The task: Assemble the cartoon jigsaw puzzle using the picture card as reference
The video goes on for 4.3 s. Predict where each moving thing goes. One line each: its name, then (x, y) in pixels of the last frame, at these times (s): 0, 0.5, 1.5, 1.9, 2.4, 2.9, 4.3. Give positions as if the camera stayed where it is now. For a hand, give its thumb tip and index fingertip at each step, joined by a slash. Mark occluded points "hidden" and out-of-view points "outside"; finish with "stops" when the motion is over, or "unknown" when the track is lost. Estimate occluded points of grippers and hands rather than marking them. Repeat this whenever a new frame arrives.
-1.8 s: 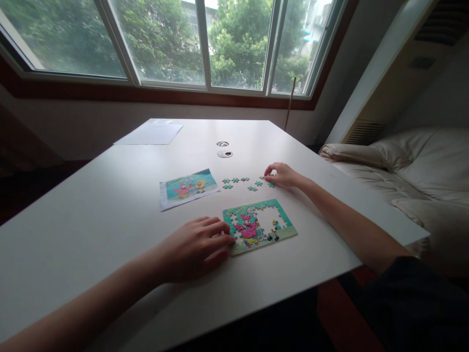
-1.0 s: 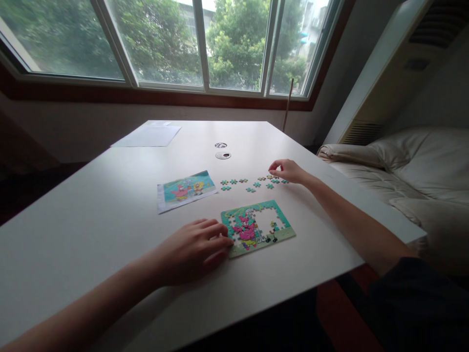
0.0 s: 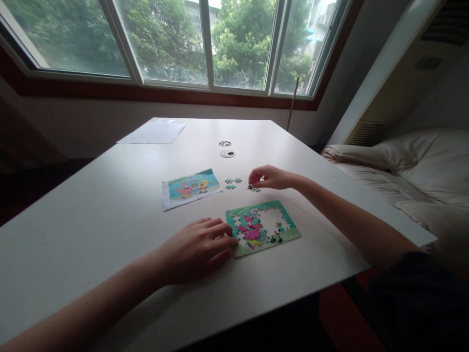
teal patterned jigsaw piece: (250, 186) (264, 224) (263, 232) (263, 232) (263, 232) (263, 232) hidden
teal and white jigsaw piece: (256, 190) (256, 190) (256, 190) (256, 190) (256, 190) (256, 190) (262, 208)
left hand: (229, 252)/(238, 249) (229, 251)/(238, 249) (230, 252)/(238, 249) (229, 251)/(237, 249) (225, 246)/(227, 247) (252, 257)/(258, 251) (257, 258)/(264, 251)
right hand: (253, 187)/(250, 186) (270, 224)/(263, 221) (272, 216)/(269, 216) (289, 184)/(287, 184) (300, 179)/(299, 179) (260, 190)/(258, 187) (264, 211)/(263, 208)

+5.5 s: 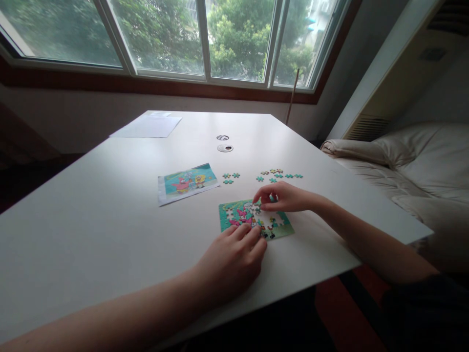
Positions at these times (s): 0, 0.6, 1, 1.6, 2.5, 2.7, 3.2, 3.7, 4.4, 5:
left hand: (257, 252)/(263, 246) (257, 253)/(263, 247) (257, 252)/(263, 248) (257, 252)/(262, 248) (259, 252)/(262, 248) (259, 253)/(262, 249) (258, 253)/(262, 248) (258, 253)/(261, 248) (259, 259)/(266, 250) (262, 261)/(268, 251)

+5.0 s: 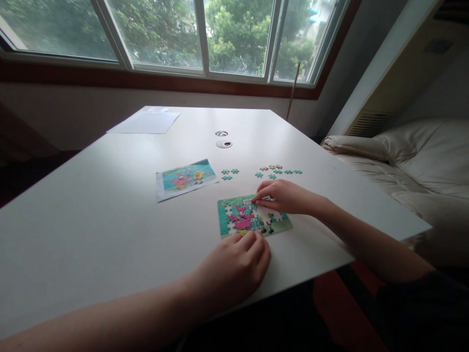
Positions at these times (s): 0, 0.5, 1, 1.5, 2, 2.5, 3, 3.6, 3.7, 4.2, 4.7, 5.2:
teal jigsaw piece: (225, 171) (225, 171) (225, 171) (225, 171) (225, 171) (225, 171) (225, 171) (226, 175) (234, 182) (257, 210) stops
left hand: (260, 256)/(266, 246) (260, 258)/(267, 247) (260, 255)/(268, 241) (256, 251)/(264, 234) stops
right hand: (258, 204)/(252, 205) (261, 206)/(252, 206) (266, 199)/(258, 200) (302, 161)/(298, 161) (291, 166)/(286, 165) (272, 170)/(268, 170) (230, 172)/(229, 170) (229, 178)/(229, 174) (237, 185)/(235, 181) (258, 211)/(258, 208) stops

